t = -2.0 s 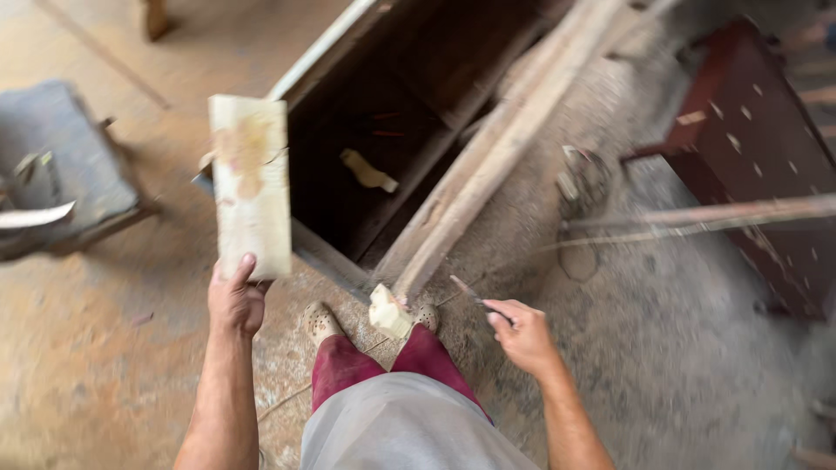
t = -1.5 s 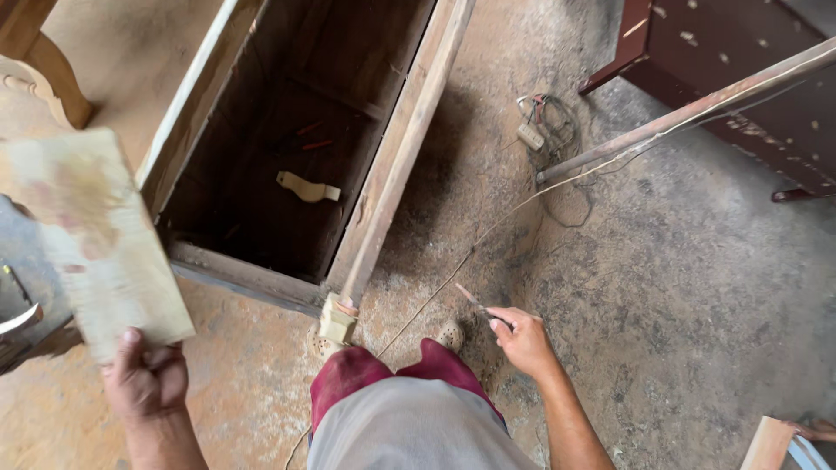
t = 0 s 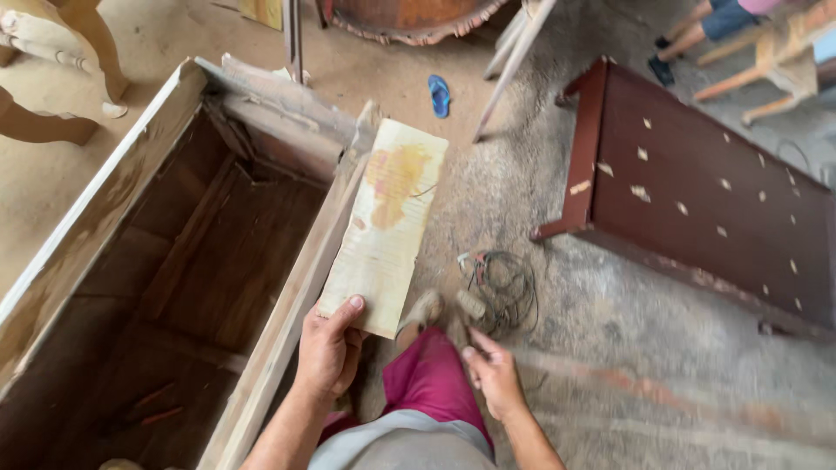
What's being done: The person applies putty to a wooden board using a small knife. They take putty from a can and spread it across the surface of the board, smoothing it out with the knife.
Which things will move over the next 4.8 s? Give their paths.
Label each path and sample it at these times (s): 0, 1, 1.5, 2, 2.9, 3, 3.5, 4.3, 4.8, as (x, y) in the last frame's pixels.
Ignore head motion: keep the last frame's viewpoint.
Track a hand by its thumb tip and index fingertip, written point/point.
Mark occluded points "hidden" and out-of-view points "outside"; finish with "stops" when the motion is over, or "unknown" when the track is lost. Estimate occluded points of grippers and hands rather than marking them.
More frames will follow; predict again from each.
pale wooden board: (384, 227) outside outside outside (382, 69) (374, 87) (413, 171) (385, 85) (408, 77)
small knife: (460, 337) outside outside (430, 33) (411, 103) (406, 119) (439, 198) (404, 122) (439, 114)
blue-labelled epoxy can: hidden outside outside outside outside outside (372, 118) stops
left hand: (356, 301)/(363, 289) outside outside (427, 27)/(419, 41) (406, 99)/(406, 107) (402, 115)/(398, 121) (437, 179)/(433, 190) (404, 118)/(394, 125) (439, 111)/(435, 120)
right hand: (464, 351)/(467, 328) outside outside outside outside outside (374, 112)/(355, 98) outside outside

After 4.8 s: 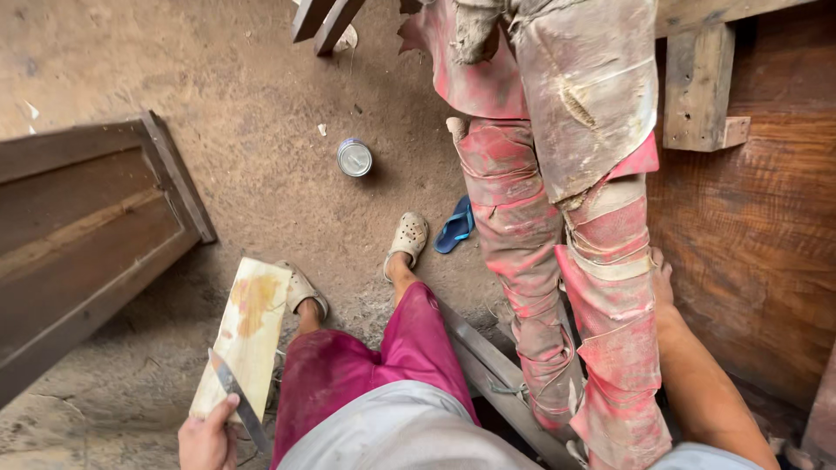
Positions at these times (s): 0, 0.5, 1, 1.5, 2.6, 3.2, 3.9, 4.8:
pale wooden board: (244, 342) (239, 346) (180, 385) (210, 305) hidden (368, 282) (263, 240) (256, 220)
small knife: (239, 398) (256, 396) (210, 413) (220, 346) hidden (340, 274) (271, 251) (330, 220)
yellow-labelled putty can: (659, 282) (700, 294) (690, 316) (358, 254) (369, 182) (369, 182) (369, 182) (364, 201)
round metal can lid: hidden hidden hidden (338, 264) (356, 204) (356, 204) (356, 204) (351, 211)
left hand: (234, 403)/(233, 392) (255, 398)/(256, 379) (204, 411)/(209, 395) (220, 348)/(216, 338) unknown
right hand: (676, 242)/(683, 229) (556, 340)/(560, 322) outside/(484, 436) (319, 290)/(310, 255) (381, 261)/(390, 249) (410, 378)/(416, 368) (310, 277)/(314, 272) (333, 232)/(339, 206)

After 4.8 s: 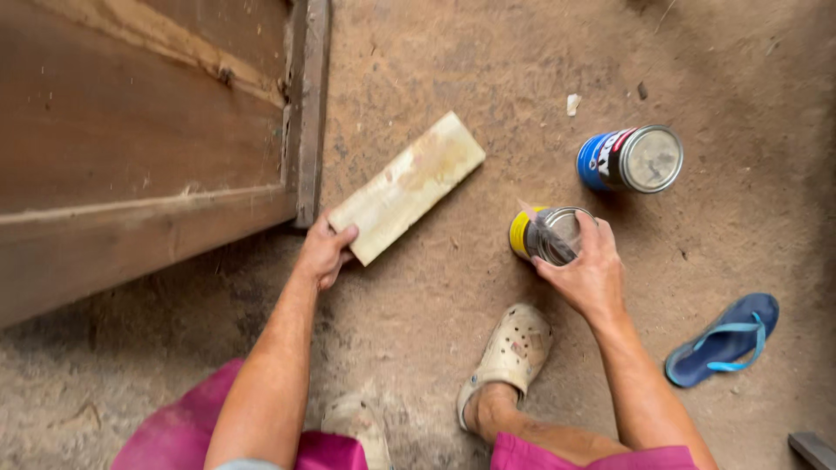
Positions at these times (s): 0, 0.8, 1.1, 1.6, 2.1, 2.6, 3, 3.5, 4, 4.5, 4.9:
pale wooden board: (406, 187) (512, 229) (524, 223) (527, 222) (529, 220) (523, 222) (516, 231) stops
small knife: (549, 235) (494, 159) (569, 245) (538, 289) (548, 293) (544, 307) (555, 286) (549, 280) (526, 257) (517, 250) (513, 253)
yellow-labelled putty can: (549, 235) (453, 159) (453, 159) (453, 159) (453, 159) (453, 159) (453, 159) (452, 201) (445, 207) (446, 197) (445, 197)
round metal can lid: (564, 236) (454, 157) (454, 157) (454, 157) (454, 157) (454, 157) (454, 157) (454, 201) (446, 206) (444, 195) (437, 192)
left hand: (357, 225)/(353, 208) (422, 220)/(404, 219) (482, 247)/(472, 219) (470, 294)/(468, 231) (468, 289)/(464, 226) (468, 280)/(467, 221) (486, 211)/(501, 156) (459, 246)/(478, 182) (454, 254)/(475, 196) (455, 231)/(460, 172) (446, 236)/(454, 171)
right hand: (540, 261)/(586, 212) (476, 189)/(489, 145) (559, 268)/(556, 248) (541, 306)/(550, 282) (543, 323)/(542, 298) (552, 322)/(551, 305) (568, 312)/(566, 293) (557, 303)/(554, 284) (541, 281)/(536, 263) (530, 273)/(525, 256) (528, 275)/(522, 259)

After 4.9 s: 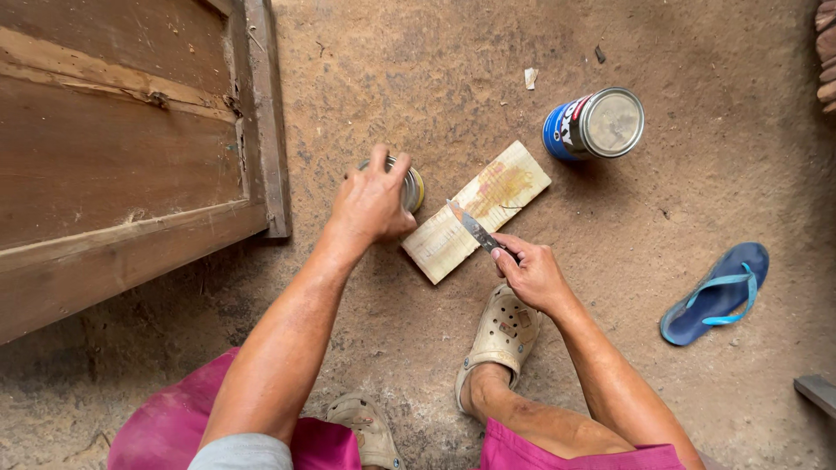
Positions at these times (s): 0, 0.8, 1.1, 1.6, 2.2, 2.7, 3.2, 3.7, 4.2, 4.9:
small knife: (478, 231) (453, 226) (449, 214) (445, 229) (438, 231) (456, 217) (437, 222) (441, 222) (493, 239) (506, 226)
yellow-labelled putty can: (400, 187) (394, 194) (422, 202) (433, 210) (429, 202) (403, 194) (398, 196) (398, 196) (406, 195) (473, 91)
round metal can lid: (389, 183) (360, 200) (385, 195) (388, 197) (392, 198) (353, 190) (350, 192) (351, 192) (394, 188) (474, 83)
left hand: (407, 224)/(405, 159) (394, 239)/(373, 169) (414, 251)/(413, 180) (424, 255)/(439, 196) (423, 255)/(423, 185) (401, 237)/(376, 166) (395, 239)/(371, 168) (395, 240)/(371, 168) (417, 238)/(411, 159) (459, 111)/(509, 68)
right hand: (495, 251)/(489, 236) (489, 246)/(473, 221) (477, 230)/(473, 220) (477, 237)/(473, 234) (457, 241)/(450, 229) (462, 238)/(464, 220) (451, 245)/(445, 228) (454, 244)/(448, 222) (511, 256)/(505, 242) (537, 252)/(517, 228)

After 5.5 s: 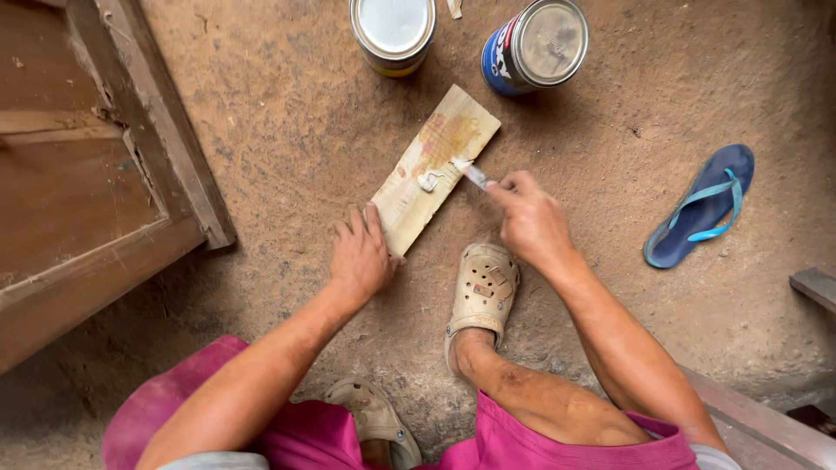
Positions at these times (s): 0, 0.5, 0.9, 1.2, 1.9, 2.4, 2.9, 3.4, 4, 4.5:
pale wooden board: (428, 172) (414, 177) (406, 184) (409, 185) (405, 187) (408, 186) (414, 187) (417, 186) (418, 179) (410, 185)
small knife: (474, 174) (470, 228) (422, 216) (436, 234) (441, 217) (451, 201) (408, 244) (434, 265) (416, 246) (425, 245)
left hand: (403, 255)/(368, 195) (379, 266)/(342, 204) (375, 278)/(343, 218) (372, 278)/(339, 216) (367, 281)/(332, 214) (377, 279)/(339, 216) (393, 284)/(349, 221) (396, 284)/(351, 222) (394, 277)/(350, 215) (387, 276)/(347, 215)
right hand: (507, 206)/(491, 190) (479, 252)/(481, 222) (436, 242)/(431, 209) (454, 261)/(449, 229) (468, 250)/(449, 225) (470, 229)/(464, 200) (447, 267)/(423, 250) (458, 282)/(438, 260) (461, 272)/(434, 253) (455, 267)/(441, 245)

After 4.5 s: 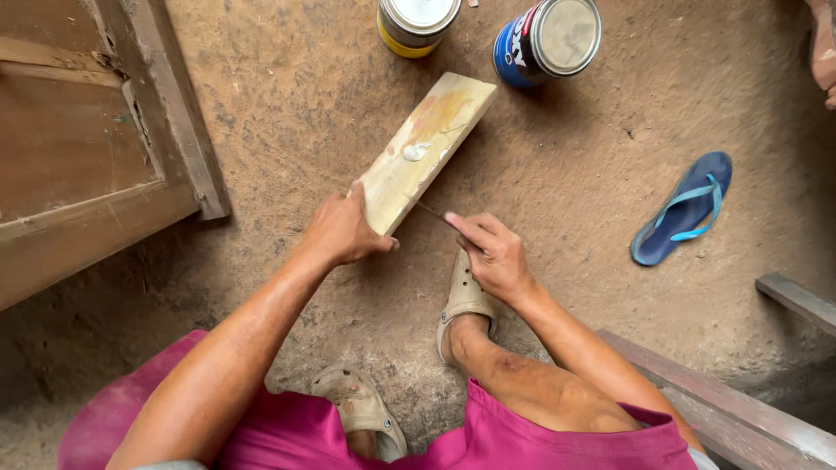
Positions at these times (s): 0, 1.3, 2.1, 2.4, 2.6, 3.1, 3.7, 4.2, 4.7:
pale wooden board: (421, 154) (412, 146) (409, 140) (423, 142) stops
small knife: (436, 213) (432, 221) (464, 165) (447, 178) (454, 208) (462, 211) (467, 200) (468, 169) (452, 166)
left hand: (394, 244)/(353, 180) (363, 234)/(339, 157) (350, 211)/(337, 148) (379, 237)/(345, 163) (376, 237)/(343, 165) (380, 235)/(345, 164) (384, 244)/(347, 167) (379, 240)/(346, 162) (373, 235)/(347, 158)
right hand: (465, 237)/(454, 213) (465, 237)/(450, 218) (494, 193)/(484, 181) (470, 216)/(460, 196) (479, 232)/(466, 211) (480, 227)/(475, 204) (485, 220)/(480, 199) (489, 192)/(483, 172) (485, 199)/(470, 174)

